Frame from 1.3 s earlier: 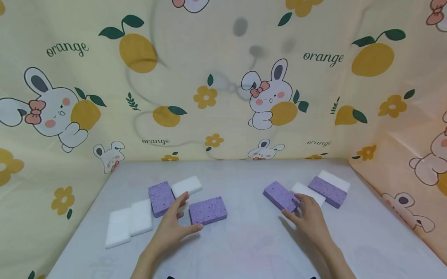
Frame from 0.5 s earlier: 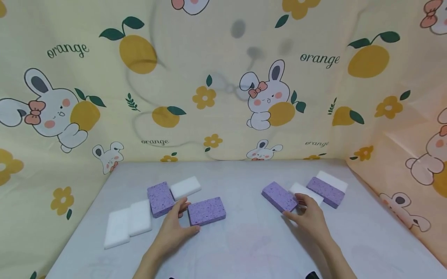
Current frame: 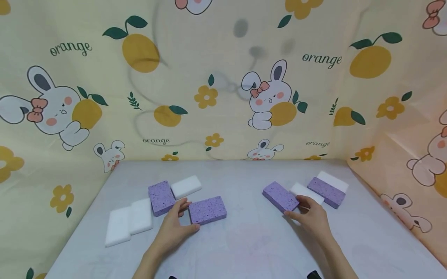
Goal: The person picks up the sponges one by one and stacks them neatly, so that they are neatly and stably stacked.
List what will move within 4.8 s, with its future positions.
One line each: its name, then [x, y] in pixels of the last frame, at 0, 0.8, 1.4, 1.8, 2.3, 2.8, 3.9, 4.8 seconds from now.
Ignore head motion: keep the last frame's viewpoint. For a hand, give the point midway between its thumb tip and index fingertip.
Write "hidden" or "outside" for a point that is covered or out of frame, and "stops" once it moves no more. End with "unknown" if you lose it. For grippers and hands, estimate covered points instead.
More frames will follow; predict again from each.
purple sponge: [207, 210] [214, 212] [219, 220] stops
purple sponge: [281, 197] [280, 198] [278, 200] [278, 200] [278, 200] [275, 201] [260, 203] [241, 210]
left hand: [197, 210] [203, 212] [210, 219] stops
right hand: [295, 204] [296, 205] [295, 206] [294, 206] [293, 206] [291, 204] [277, 208] [259, 213]

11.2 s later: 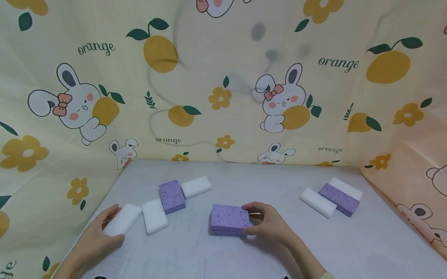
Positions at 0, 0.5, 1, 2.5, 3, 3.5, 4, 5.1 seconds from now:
purple sponge: [230, 218] [230, 218] [230, 217] [230, 218] [230, 218] [230, 221] [230, 225] [230, 228]
white sponge: [122, 220] [122, 220] [122, 219] [151, 209] [187, 214] [224, 205] [229, 210] [229, 214]
left hand: [127, 220] [127, 218] [126, 219] [150, 210] [184, 216] [219, 205] [225, 208] [224, 210]

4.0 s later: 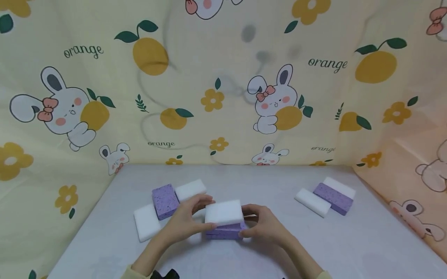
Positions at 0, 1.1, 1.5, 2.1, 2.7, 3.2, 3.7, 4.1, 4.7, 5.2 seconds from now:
right hand: [243, 222] [240, 221] [242, 223] [242, 223] [250, 216] [313, 197] [326, 199] [323, 204] [322, 205] [326, 205]

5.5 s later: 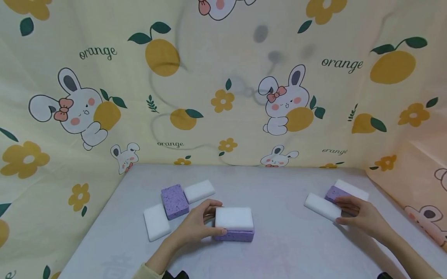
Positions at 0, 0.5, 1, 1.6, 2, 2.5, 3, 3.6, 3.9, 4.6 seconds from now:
white sponge: [323, 207] [322, 207] [321, 207] [321, 208] [320, 207] [316, 207] [308, 209] [296, 207] [287, 208] [246, 207]
right hand: [339, 210] [336, 209] [332, 211] [332, 212] [331, 211] [328, 211] [320, 212] [309, 212] [301, 214] [261, 209]

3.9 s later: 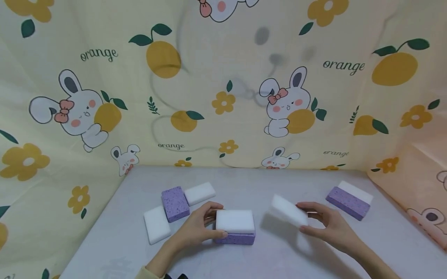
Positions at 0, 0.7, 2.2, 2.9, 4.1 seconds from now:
white sponge: [289, 211] [248, 209] [235, 217] stops
left hand: [229, 219] [229, 219] [229, 220] [217, 218] [160, 213]
right hand: [302, 216] [262, 212] [248, 217] stops

